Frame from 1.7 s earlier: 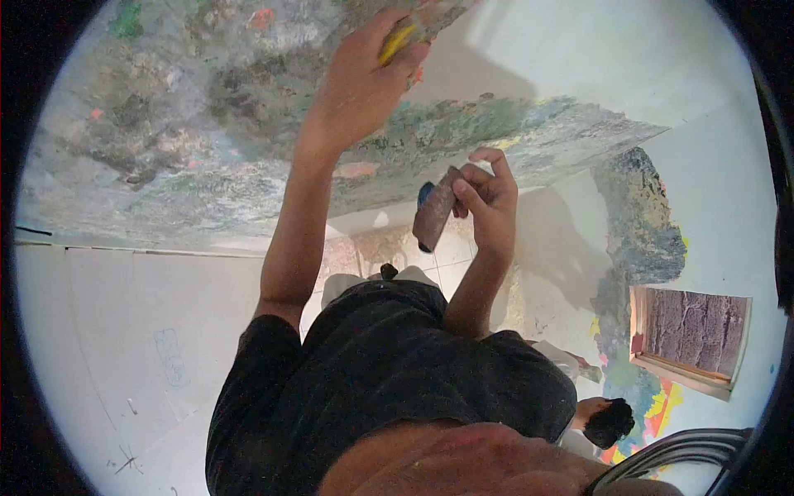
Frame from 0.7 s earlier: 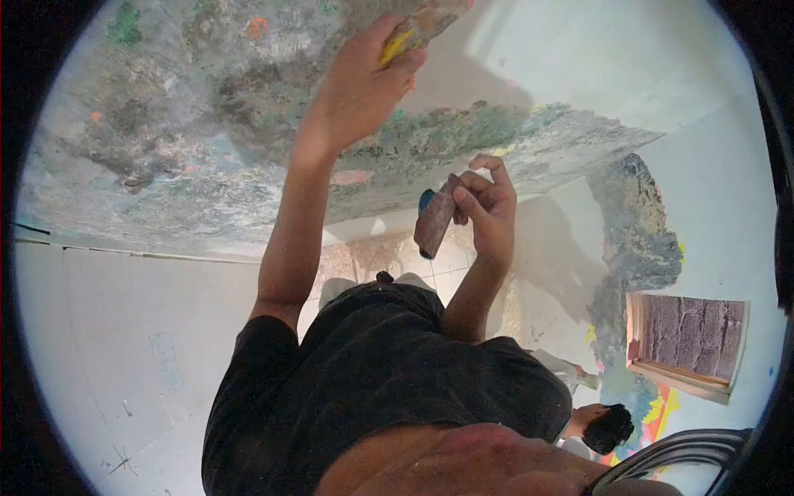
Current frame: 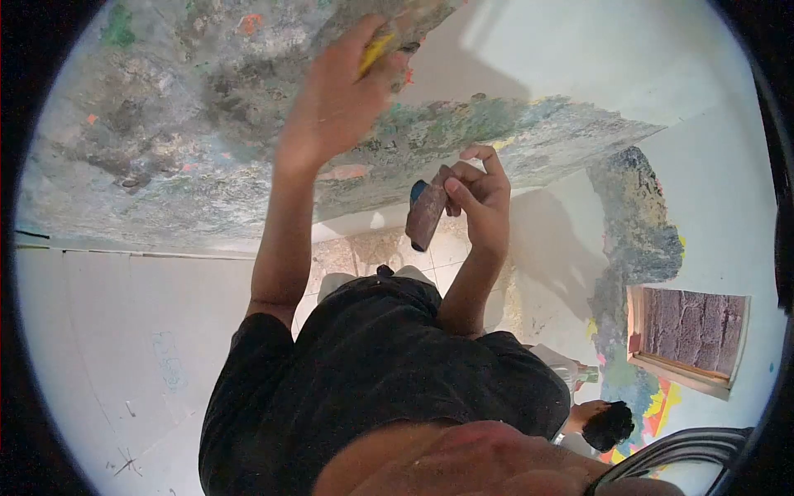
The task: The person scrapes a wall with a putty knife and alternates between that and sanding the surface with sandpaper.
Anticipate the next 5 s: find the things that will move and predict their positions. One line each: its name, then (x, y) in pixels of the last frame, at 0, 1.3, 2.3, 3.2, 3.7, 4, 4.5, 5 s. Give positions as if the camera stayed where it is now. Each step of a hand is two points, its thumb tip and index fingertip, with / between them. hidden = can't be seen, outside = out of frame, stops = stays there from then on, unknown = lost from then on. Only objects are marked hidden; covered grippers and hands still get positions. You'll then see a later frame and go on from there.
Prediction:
yellow-handled putty knife: (395, 37) (393, 23) outside (416, 10) (431, 8) (420, 17) (416, 12) (412, 12)
folded brown sandpaper: (427, 211) (439, 217) (427, 228) (426, 212) (422, 211) (428, 215) (421, 217) (413, 225)
left hand: (400, 57)/(391, 42) (407, 43)/(390, 24) (408, 11)/outside (423, 33)/(410, 21) (433, 34)/(425, 22) (431, 38)/(415, 24) (426, 37)/(412, 29) (430, 30)/(417, 15)
right hand: (449, 181)/(465, 158) (458, 187)/(473, 165) (444, 196)/(457, 170) (443, 179)/(457, 157) (438, 180)/(451, 157) (444, 183)/(458, 160) (437, 186)/(448, 164) (426, 191)/(437, 167)

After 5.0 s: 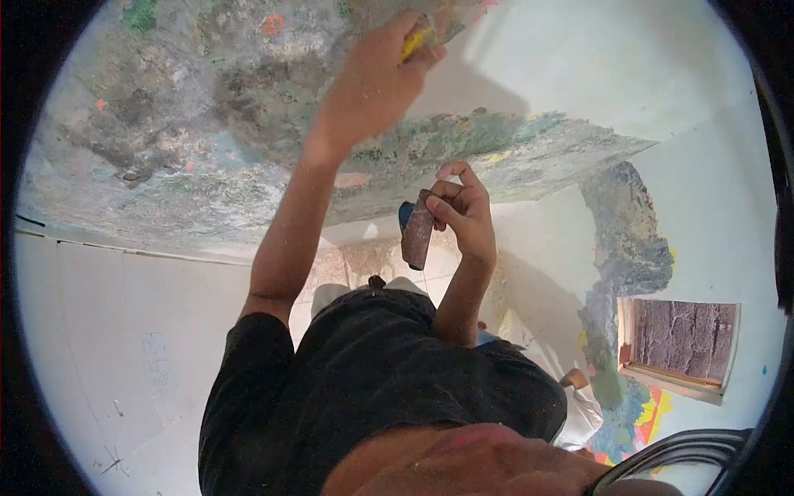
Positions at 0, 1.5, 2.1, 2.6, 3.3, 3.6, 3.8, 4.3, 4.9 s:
yellow-handled putty knife: (429, 29) (428, 24) (441, 28) (431, 26) (429, 31) (431, 30) (431, 28) (441, 29) (466, 119)
folded brown sandpaper: (416, 231) (404, 249) (414, 244) (406, 238) (400, 240) (401, 244) (395, 242) (405, 242) (451, 226)
left hand: (446, 46)/(433, 31) (431, 50)/(426, 35) (447, 46)/(434, 33) (446, 52)/(422, 38) (441, 54)/(422, 45) (447, 47)/(427, 34) (441, 53)/(419, 45) (451, 52)/(434, 48) (469, 150)/(463, 147)
right hand: (430, 199)/(440, 176) (412, 211)/(422, 186) (424, 215)/(433, 191) (416, 205)/(425, 183) (409, 211)/(417, 187) (408, 212)/(414, 188) (402, 209)/(409, 185) (409, 211)/(414, 185) (467, 173)/(456, 159)

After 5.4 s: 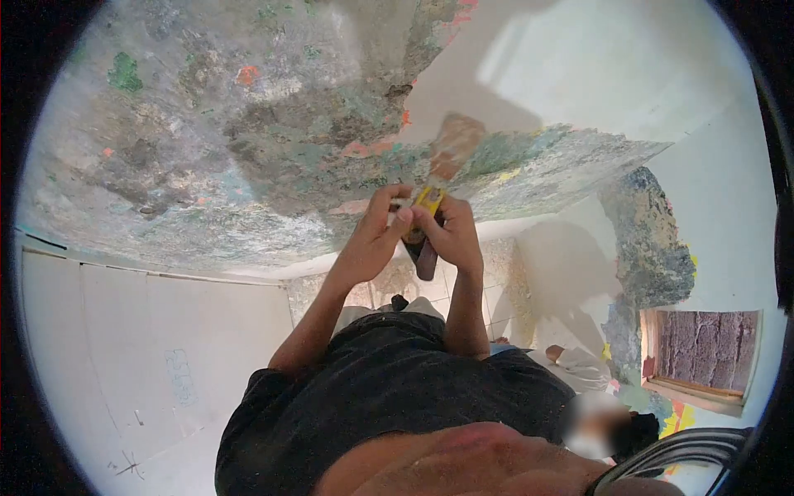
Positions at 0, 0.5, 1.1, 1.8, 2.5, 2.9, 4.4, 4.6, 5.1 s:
yellow-handled putty knife: (442, 174) (444, 168) (463, 130) (465, 72) (473, 76) (468, 90) (481, 31) (468, 51) (458, 56)
folded brown sandpaper: (422, 255) (389, 237) (360, 228) (337, 245) (329, 246) (325, 247) (315, 239) stops
left hand: (411, 210)/(410, 194) (391, 241)/(378, 224) (359, 250)/(350, 244) (321, 250)/(316, 244) (315, 247)/(310, 239) (310, 251)/(306, 244) (300, 245)/(295, 239) stops
right hand: (413, 209)/(418, 209) (398, 186)/(404, 193) (437, 152)/(429, 147) (455, 85)/(442, 77) (466, 87)/(455, 79) (463, 88)/(451, 83) (474, 38)/(462, 33) (466, 58)/(451, 53) (459, 62)/(441, 59)

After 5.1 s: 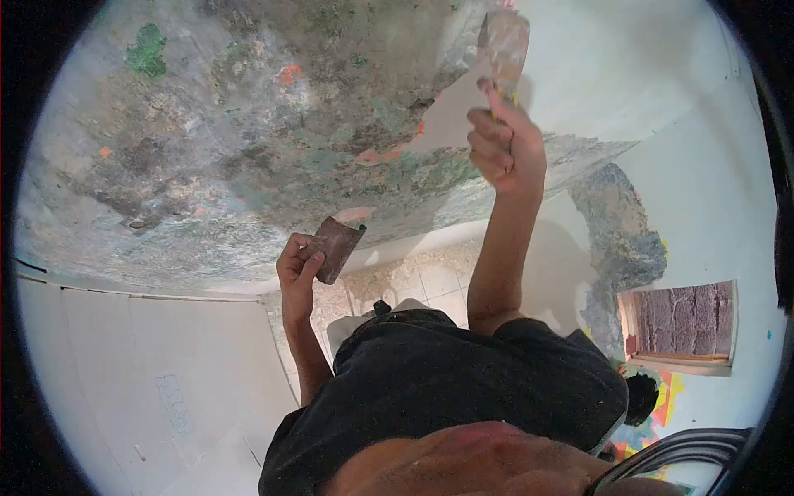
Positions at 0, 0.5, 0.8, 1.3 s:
yellow-handled putty knife: (502, 84) (517, 70) (517, 74) (534, 55)
left hand: (319, 251)/(314, 243) (327, 249)/(323, 242) (327, 245)/(323, 237) (334, 245)/(330, 237)
right hand: (502, 90)/(488, 85) (515, 75)/(497, 69) (514, 79)/(497, 74) (533, 56)/(518, 48)

